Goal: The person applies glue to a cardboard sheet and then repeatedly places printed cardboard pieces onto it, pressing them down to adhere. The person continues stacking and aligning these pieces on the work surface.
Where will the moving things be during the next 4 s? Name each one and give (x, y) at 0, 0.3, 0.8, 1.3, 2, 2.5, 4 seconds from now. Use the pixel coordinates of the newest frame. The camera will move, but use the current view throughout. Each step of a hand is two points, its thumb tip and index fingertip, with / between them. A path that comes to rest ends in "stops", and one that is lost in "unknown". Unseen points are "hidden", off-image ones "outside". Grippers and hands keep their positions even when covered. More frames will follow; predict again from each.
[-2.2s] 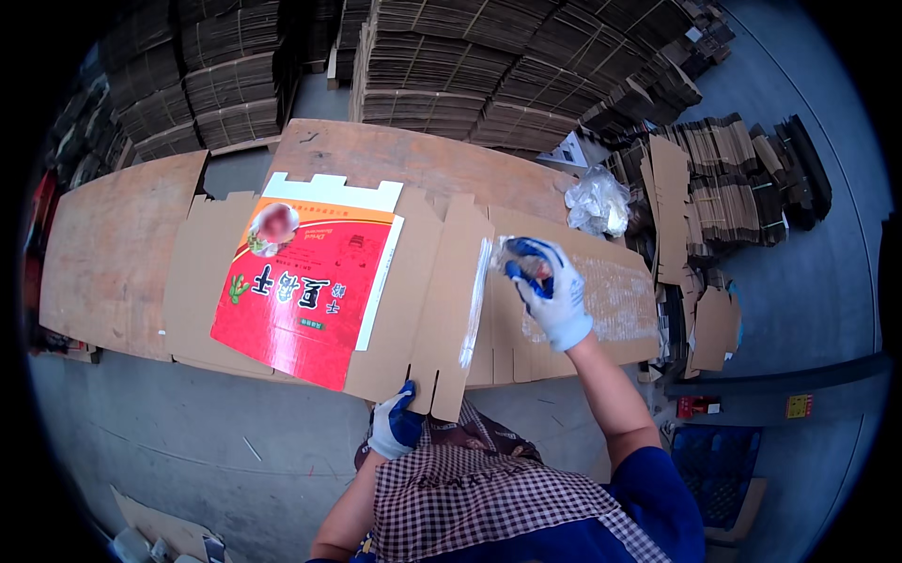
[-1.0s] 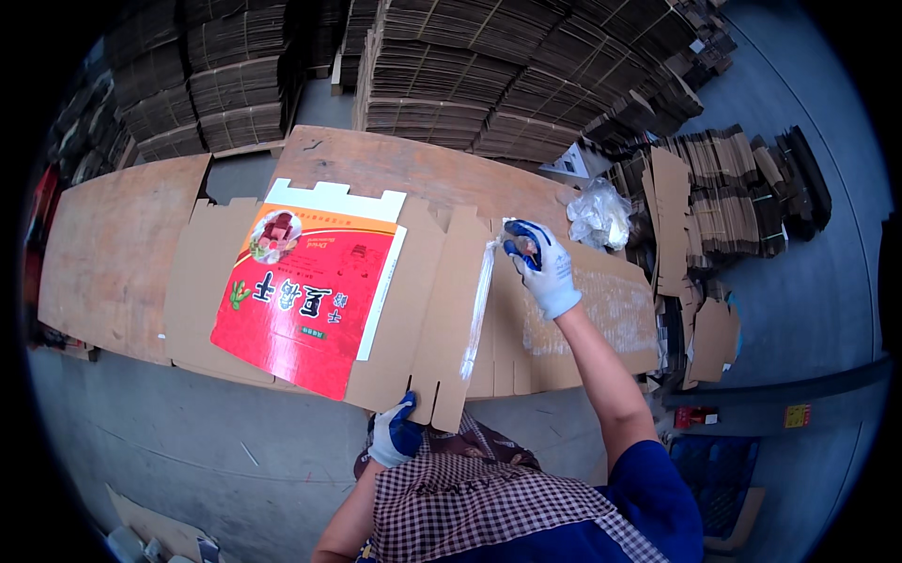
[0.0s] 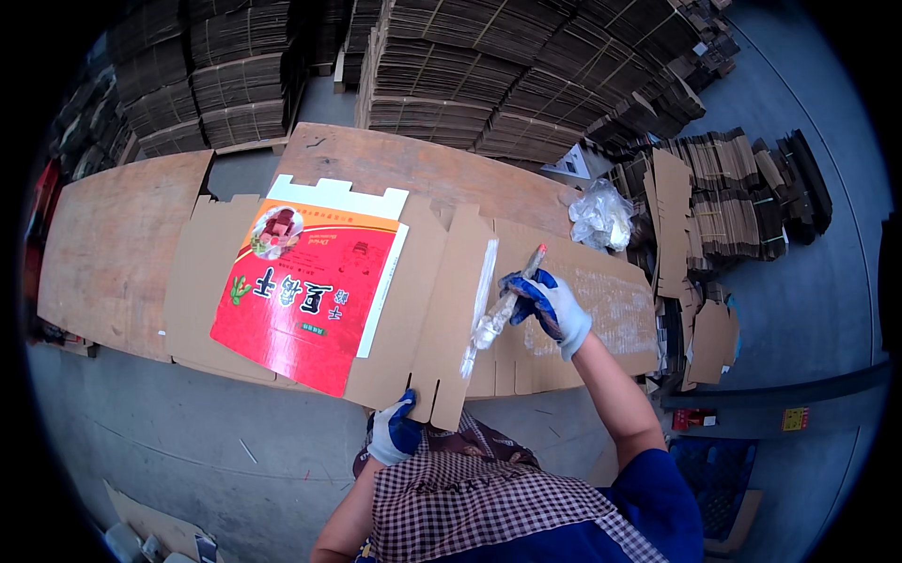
glue brush: (507, 300) (519, 268) (506, 331) (493, 339) (497, 347) (607, 268) hidden
left hand: (409, 406)/(413, 396) (417, 411)/(414, 396) (409, 405)/(415, 395) (410, 408)/(412, 398) (408, 407)/(409, 397) (405, 416)/(402, 401) (362, 414)/(354, 391)
right hand: (518, 281)/(508, 281) (531, 253)/(523, 249) (514, 315)/(505, 313) (496, 324)/(489, 325) (499, 330)/(490, 330) (603, 279)/(605, 262) (649, 246)/(645, 252)

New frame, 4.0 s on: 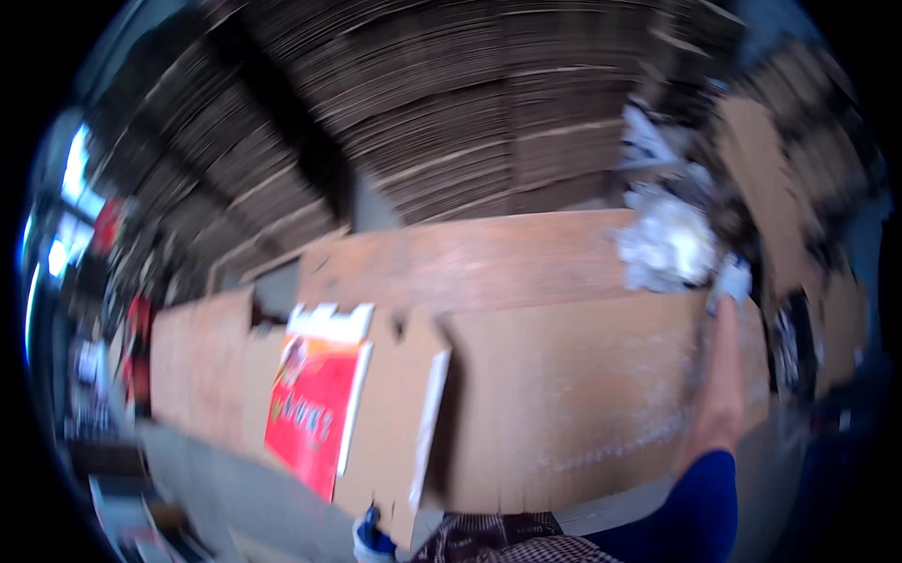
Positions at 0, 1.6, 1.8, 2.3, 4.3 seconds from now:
red printed carton blank: (350, 408) (157, 403) (155, 422) (167, 426) hidden
left hand: (369, 512)/(372, 491) (196, 497)/(200, 480) (180, 504)/(184, 490) (168, 472)/(171, 462) (183, 405)/(185, 403)
right hand: (731, 253)/(730, 260) (177, 446)/(175, 448) (166, 451)/(167, 455) (179, 446)/(182, 440) (253, 468)/(256, 466)

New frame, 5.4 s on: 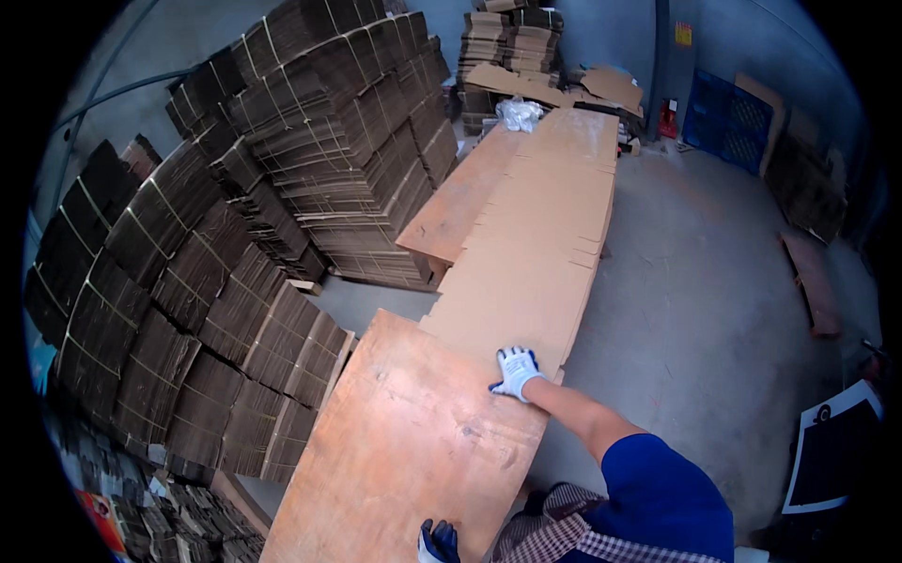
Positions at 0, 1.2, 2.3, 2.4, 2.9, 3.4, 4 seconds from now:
red printed carton blank: (500, 317) (408, 515) (451, 498) (445, 499) (443, 502) (442, 501) (447, 494)
left hand: (424, 529)/(427, 521) (428, 557)/(440, 545) (457, 510)/(433, 507) (466, 503)/(450, 493) (453, 463)/(439, 453) (450, 460)/(435, 443) (465, 452)/(441, 436)
right hand: (492, 393)/(502, 359) (472, 542)/(444, 519) (550, 409)/(542, 406) (539, 428)/(525, 420) (463, 442)/(448, 429) (461, 447)/(448, 435) (534, 494)/(521, 480)

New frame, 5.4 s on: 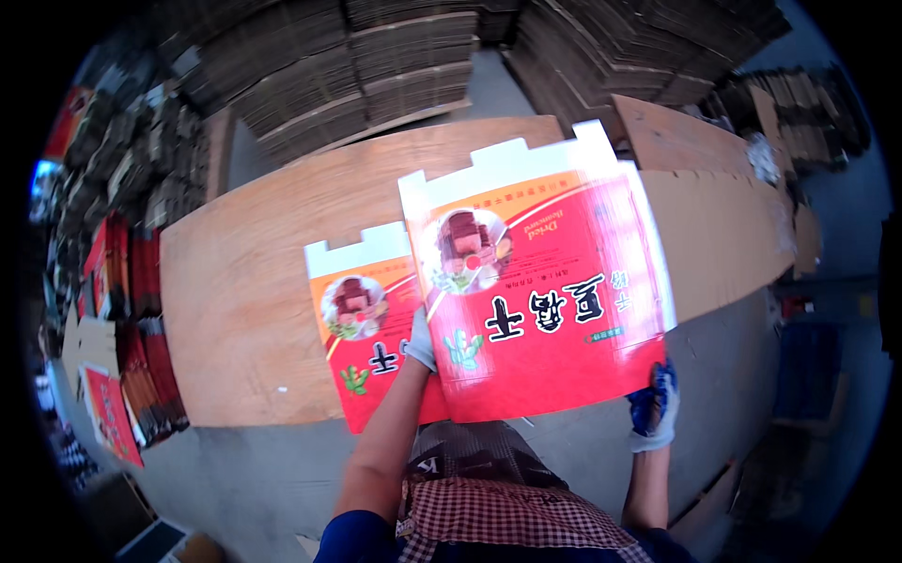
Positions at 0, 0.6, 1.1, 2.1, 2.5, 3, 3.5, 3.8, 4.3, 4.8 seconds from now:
red printed carton blank: (536, 289) (451, 315) (444, 322) (430, 327) (428, 327) (434, 326) (435, 327) (435, 328) (390, 336) hidden
red printed carton blank: (698, 246) (698, 246) (698, 246) (698, 246) (698, 246) (698, 246) (698, 246) (680, 298) (501, 342) (390, 351)
left hand: (429, 301)/(442, 292) (435, 329)/(416, 295) (478, 334)/(467, 302) (483, 338)/(474, 304) (474, 338)/(463, 306) (372, 338)/(332, 325) (373, 342)/(353, 316) (379, 343)/(360, 315) (379, 344)/(361, 319) (384, 336)/(374, 307)
right hand: (661, 367)/(656, 345) (517, 391)/(516, 380) (599, 312)/(595, 308) (482, 263)/(480, 244) (495, 347)/(502, 320) (521, 379)/(532, 354) (604, 341)/(620, 296) (629, 326)/(638, 297) (694, 417)/(694, 410) (510, 389)/(510, 394)

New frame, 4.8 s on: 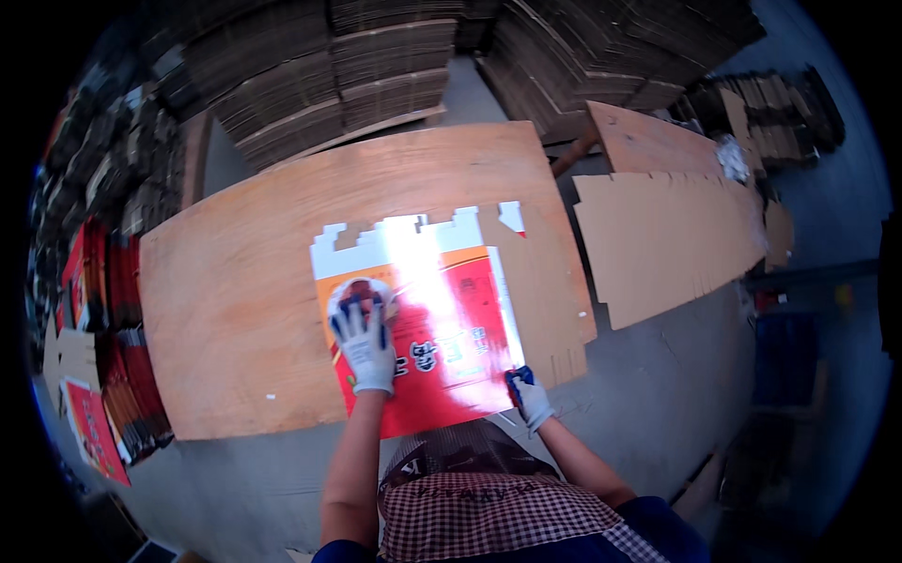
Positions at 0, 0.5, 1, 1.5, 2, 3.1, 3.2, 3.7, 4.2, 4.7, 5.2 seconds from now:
red printed carton blank: (444, 321) (450, 313) (435, 311) (433, 311) (437, 313) (421, 322) (376, 325) hidden hidden hidden hidden
red printed carton blank: (645, 246) (645, 246) (645, 246) (645, 246) (645, 246) (612, 275) (533, 297) (445, 318) (447, 318) (438, 316) (435, 314)
left hand: (388, 328)/(378, 300) (473, 323)/(457, 291) (472, 326)/(457, 293) (474, 329)/(457, 297) (469, 327)/(452, 294) (376, 332)/(363, 316) (364, 334)/(355, 317) (451, 327)/(440, 296) (481, 315)/(471, 293) (484, 323)/(473, 298) (487, 321)/(477, 297)
right hand: (509, 376)/(509, 381) (590, 342)/(588, 336) (503, 275)/(502, 247) (488, 271)/(490, 246) (489, 372)/(501, 343) (730, 365)/(730, 334) (665, 359)/(667, 332) (514, 368)/(524, 348) (592, 303)/(581, 299) (504, 259)/(498, 235) (499, 260)/(495, 240)

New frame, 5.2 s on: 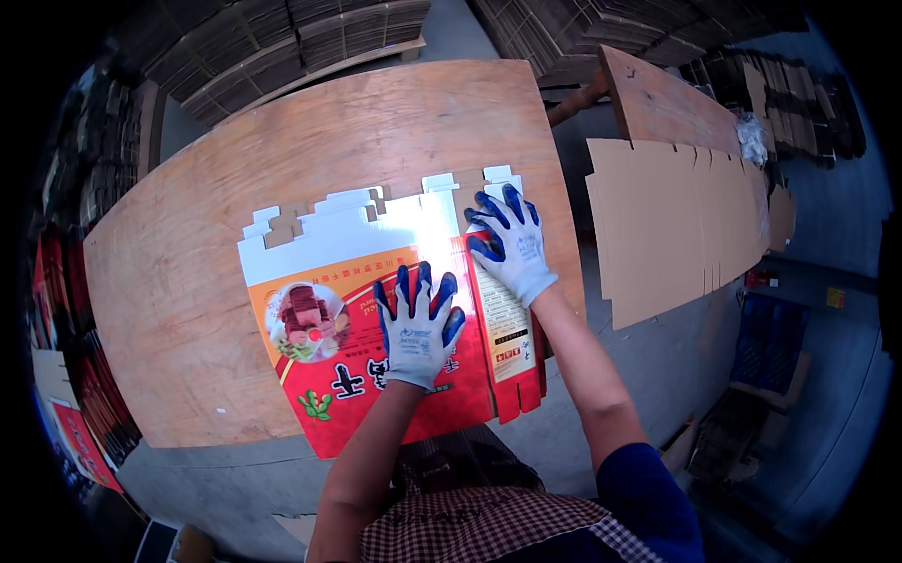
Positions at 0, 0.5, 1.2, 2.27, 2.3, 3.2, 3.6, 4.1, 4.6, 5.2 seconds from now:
red printed carton blank: (654, 228) (654, 228) (654, 228) (413, 313) (409, 311) (398, 322) stops
left hand: (459, 320)/(447, 289) (455, 320)/(443, 285) (361, 319)/(319, 292) (358, 328)/(339, 295) (382, 322)/(362, 287) (456, 322)/(438, 287) (457, 318)/(436, 284) (452, 218)/(452, 187) (469, 214)/(457, 179) (448, 233)/(450, 202)
right hand: (476, 244)/(472, 215) (466, 287)/(484, 251) (596, 280)/(621, 253) (504, 358)/(513, 333) (501, 361)/(512, 334) (493, 270)/(496, 227) (477, 265)/(475, 222) (480, 251)/(473, 217) (479, 241)/(480, 211) (475, 238)/(478, 203)

